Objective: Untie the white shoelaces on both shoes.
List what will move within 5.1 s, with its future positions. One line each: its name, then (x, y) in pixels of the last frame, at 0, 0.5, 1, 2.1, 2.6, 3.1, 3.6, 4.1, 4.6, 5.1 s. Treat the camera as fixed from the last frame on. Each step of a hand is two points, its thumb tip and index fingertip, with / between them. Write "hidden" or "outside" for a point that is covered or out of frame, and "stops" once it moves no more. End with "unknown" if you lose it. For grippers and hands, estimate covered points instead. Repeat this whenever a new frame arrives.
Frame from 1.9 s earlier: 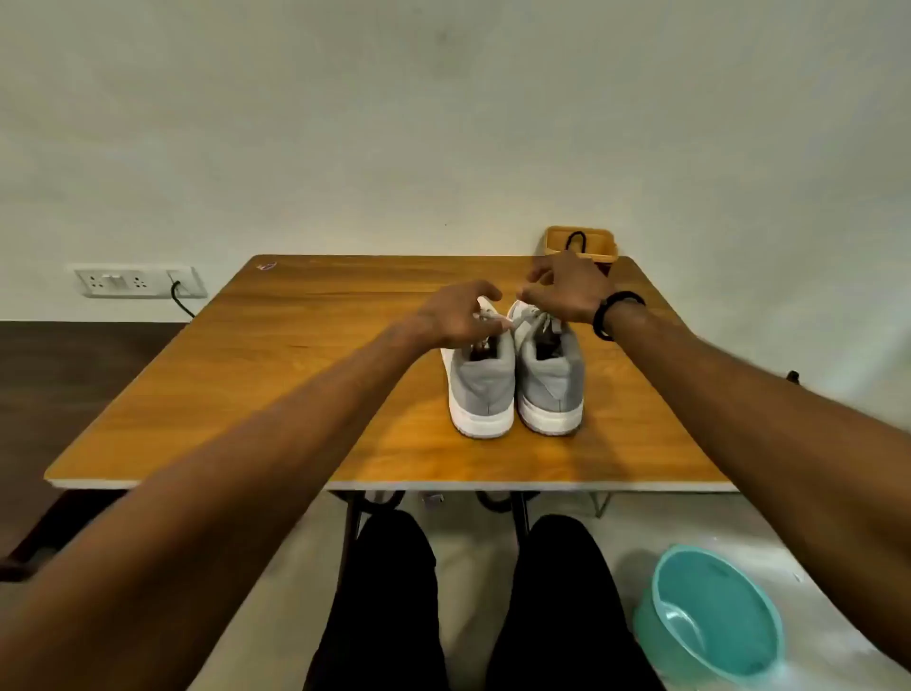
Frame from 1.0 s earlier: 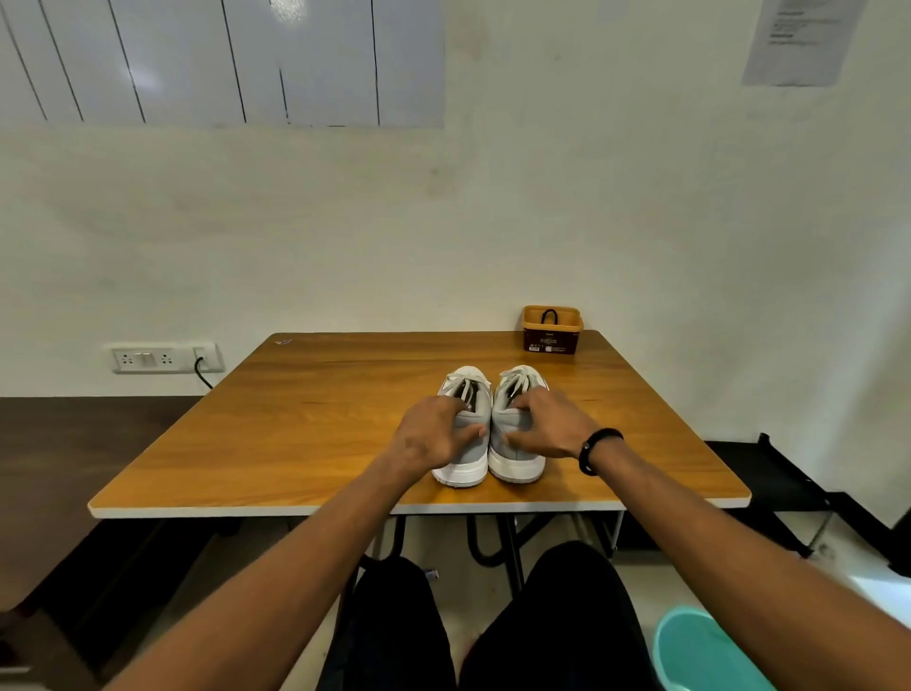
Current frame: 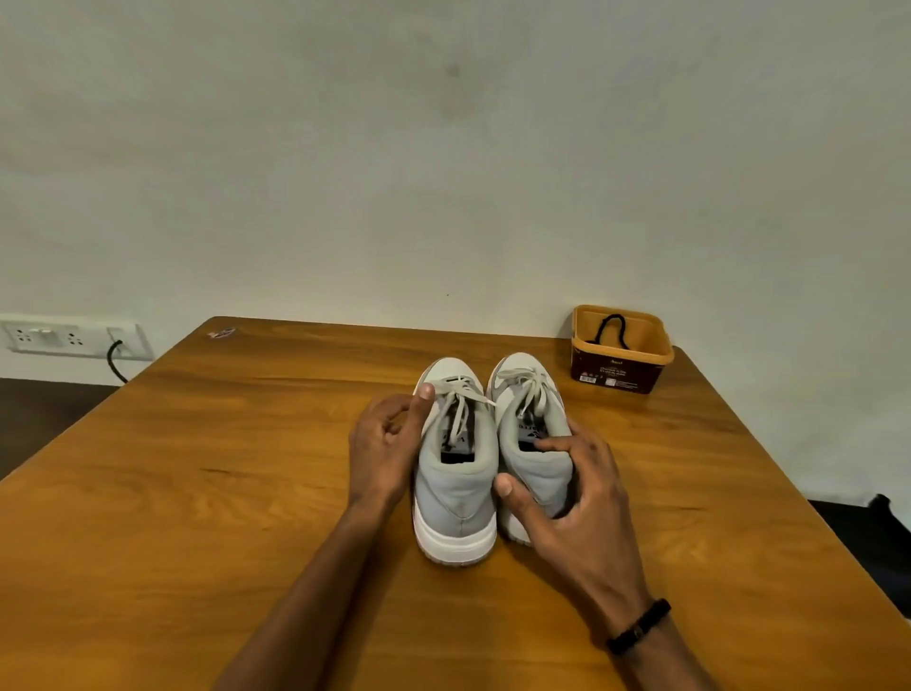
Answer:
grey and white sneaker: (455, 459) (427, 587) (427, 572) (570, 545) (541, 538) (534, 549) (500, 636) (493, 648) (496, 644) (501, 645)
grey and white sneaker: (532, 442) (537, 604) (537, 688) (451, 552) (412, 619) outside stops
white shoelace: (458, 399) (458, 399) (458, 399) (458, 399) (458, 399) (540, 459) (501, 522) (507, 506) (505, 510) (492, 513)
left hand: (425, 388)/(430, 396) (394, 574)/(410, 518) (363, 557)/(379, 539) (424, 539)/(385, 466) (416, 579)/(391, 514) (506, 473)/(522, 426) (474, 518)/(492, 524) (475, 540)/(487, 519) (497, 544)/(490, 518) (467, 477)/(453, 427)
right hand: (498, 484)/(534, 439) (483, 659)/(533, 570) (455, 633)/(535, 515) (537, 425)/(515, 424) (494, 534)/(539, 447) (535, 503)/(551, 470) (520, 565)/(516, 568) (700, 521)/(676, 513) (559, 547)/(561, 511) (503, 516)/(503, 513)

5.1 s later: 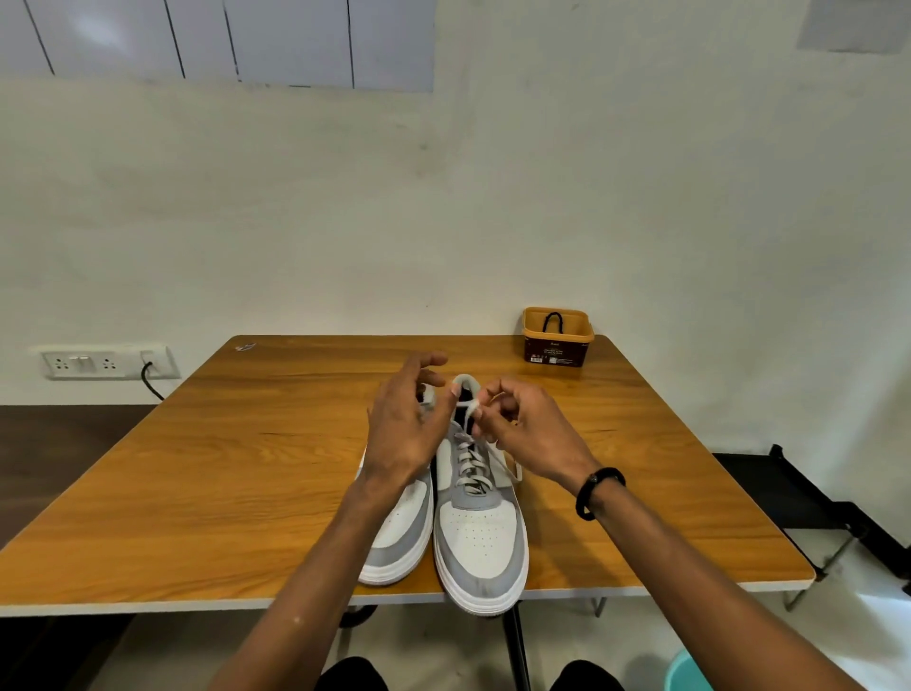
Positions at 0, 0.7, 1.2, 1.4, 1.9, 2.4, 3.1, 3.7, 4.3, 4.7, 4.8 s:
white shoelace: (473, 449) (476, 467) (475, 459) (482, 466) (481, 448) (496, 440) (482, 438) (467, 438) (474, 436) stops
left hand: (455, 383)/(444, 361) (470, 436)/(465, 424) (458, 408)/(450, 379) (491, 428)/(483, 394) (443, 408)/(442, 389) (377, 400)/(356, 375) (454, 428)/(454, 424) (457, 426)/(462, 407) (457, 436)/(458, 411) (448, 427)/(457, 410) (445, 426)/(457, 410)
right hand: (476, 407)/(476, 406) (476, 434)/(476, 429) (481, 418)/(491, 398) (484, 425)/(486, 387) (498, 422)/(492, 402) (592, 421)/(589, 413) (477, 471)/(494, 422) (472, 430)/(467, 426) (489, 427)/(490, 402) (499, 416)/(501, 418) (528, 417)/(529, 417)

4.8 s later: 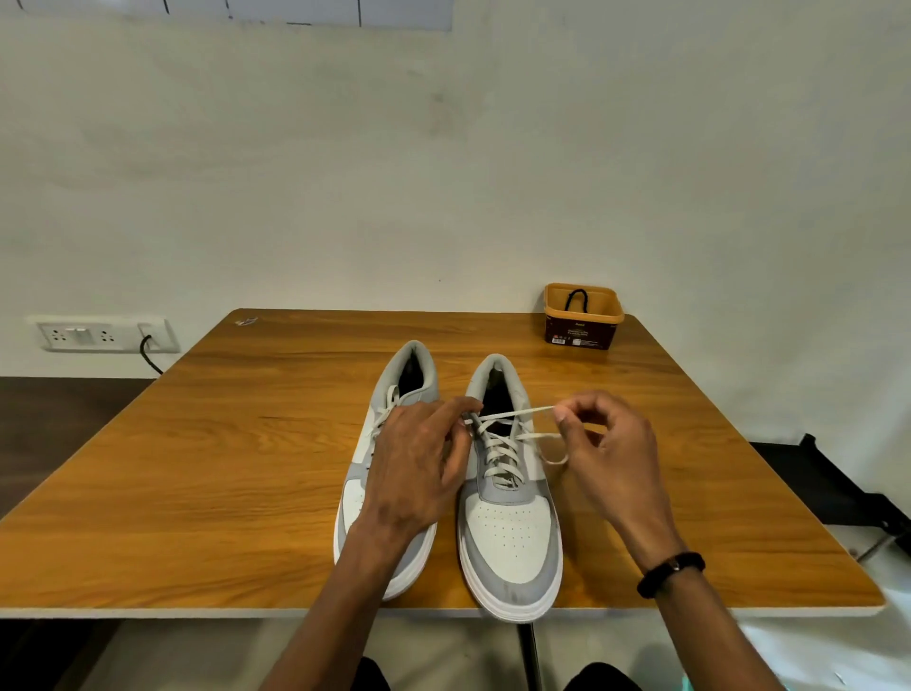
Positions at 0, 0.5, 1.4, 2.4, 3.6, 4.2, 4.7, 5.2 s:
white shoelace: (507, 442) (504, 445) (503, 442) (498, 436) (496, 453) (489, 453) (510, 451) (516, 462)
left hand: (462, 420)/(474, 401) (465, 420)/(475, 401) (465, 420)/(475, 401) (446, 356)/(448, 373) (461, 424)/(483, 421) stops
right hand: (558, 411)/(559, 412) (531, 413)/(536, 391) (526, 400)/(524, 400) (497, 463)/(513, 411) (505, 422)/(500, 429) (488, 445)/(488, 424) (592, 421)/(588, 426) (657, 432)/(666, 444)

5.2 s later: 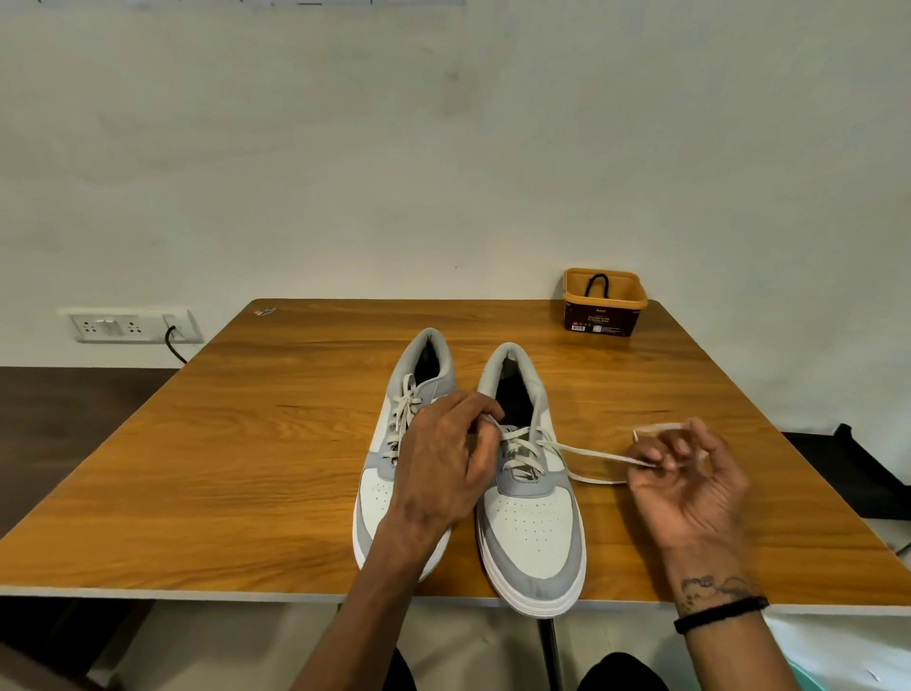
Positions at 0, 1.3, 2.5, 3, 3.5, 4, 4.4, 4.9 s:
grey and white sneaker: (525, 483) (527, 484) (518, 460) (507, 375) (506, 375) (513, 480) (508, 489) (510, 489)
white shoelace: (535, 452) (495, 445) (520, 435) (517, 350) (503, 354) (523, 449) (507, 455) (523, 455)
left hand: (484, 415)/(497, 411) (335, 314)/(309, 308) (511, 397)/(505, 403) (506, 330)/(507, 340) (510, 318)/(504, 337) (484, 409)/(491, 432) (462, 422)/(480, 428) (461, 425)/(480, 430)
right hand: (683, 422)/(693, 435) (497, 471)/(505, 429) (522, 412)/(515, 404) (536, 338)/(531, 330) (527, 349)/(513, 345) (569, 438)/(580, 433) (516, 430)/(524, 456) (561, 416)/(572, 415)

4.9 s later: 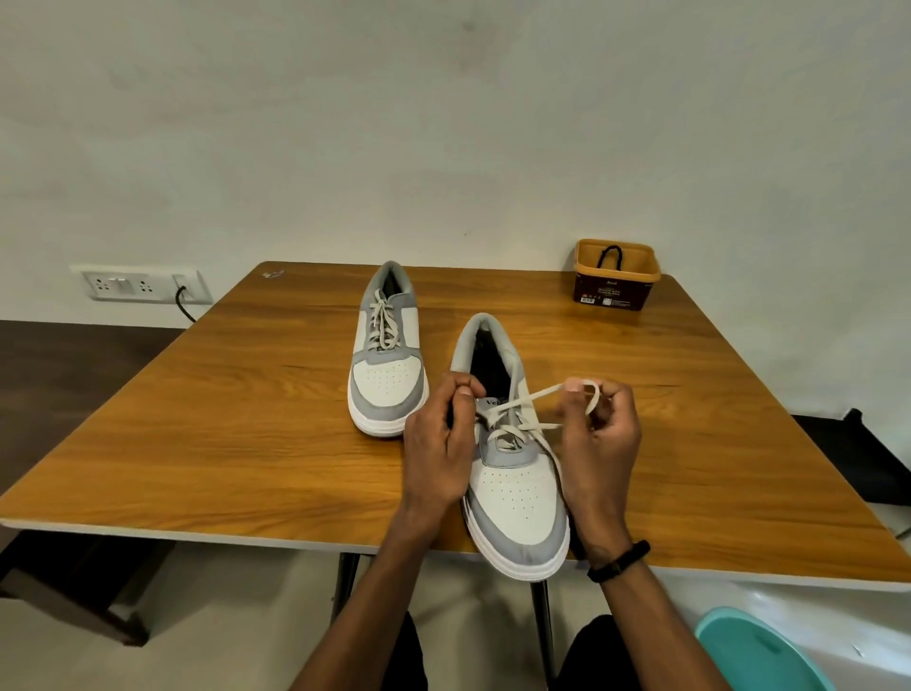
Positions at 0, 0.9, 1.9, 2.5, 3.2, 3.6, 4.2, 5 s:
white shoelace: (521, 419) (519, 420) (516, 436) (493, 427) (470, 430) (482, 435) (507, 431) (508, 429)
left hand: (460, 387)/(480, 393) (458, 387)/(477, 392) (517, 410)/(502, 395) (433, 339)/(419, 392) (271, 308)/(290, 338) (453, 379)/(435, 361) (466, 419)/(486, 418) (466, 436)/(485, 416)
right hand: (561, 382)/(572, 381) (594, 391)/(580, 390) (478, 484)/(492, 370) (477, 483)/(511, 382) (479, 471)/(490, 411) (501, 432)/(496, 424) (550, 425)/(544, 423) (553, 404)/(548, 407)

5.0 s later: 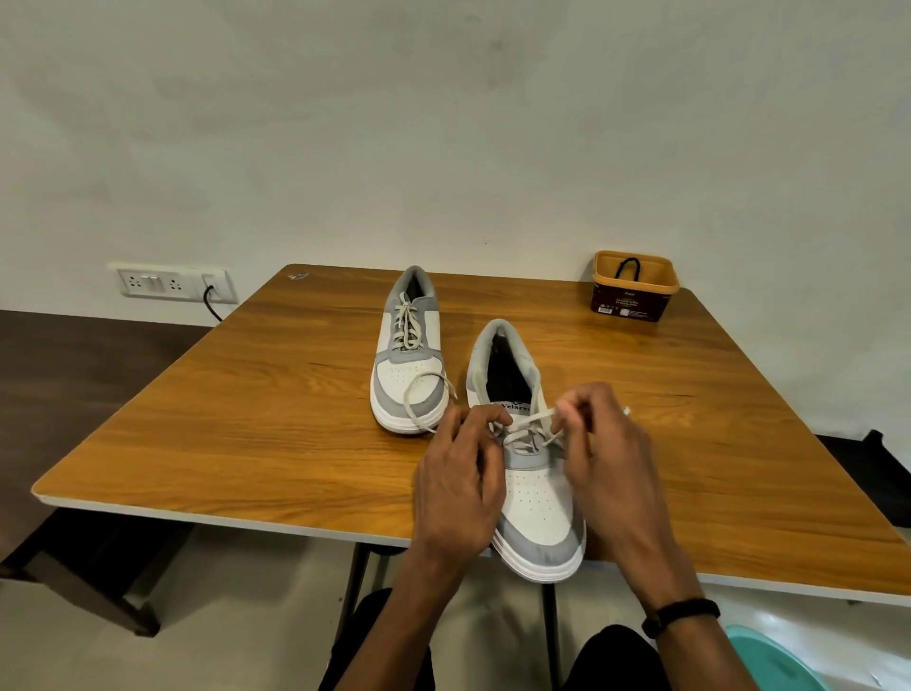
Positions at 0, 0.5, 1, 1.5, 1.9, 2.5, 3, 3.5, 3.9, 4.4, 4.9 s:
white shoelace: (528, 429) (514, 430) (537, 426) (511, 435) (524, 428) (552, 427) (547, 447) (538, 439) (519, 435) (496, 426) (527, 434)
left hand: (487, 434)/(506, 415) (485, 434)/(503, 415) (486, 435)/(505, 416) (486, 434)/(502, 414) (485, 433)/(503, 415) (486, 436)/(505, 415) (489, 430)/(505, 414) (536, 419)/(532, 438) (493, 401)/(504, 421) (393, 357)/(390, 394) (502, 414)/(502, 383)
right hand: (573, 405)/(568, 409) (519, 430)/(511, 409) (598, 371)/(580, 378) (512, 436)/(507, 418) (541, 409)/(540, 412) (621, 379)/(611, 381) (608, 395)/(606, 393) (522, 467)/(510, 393) (489, 465)/(513, 401) (493, 465)/(520, 401) (498, 465)/(524, 402)

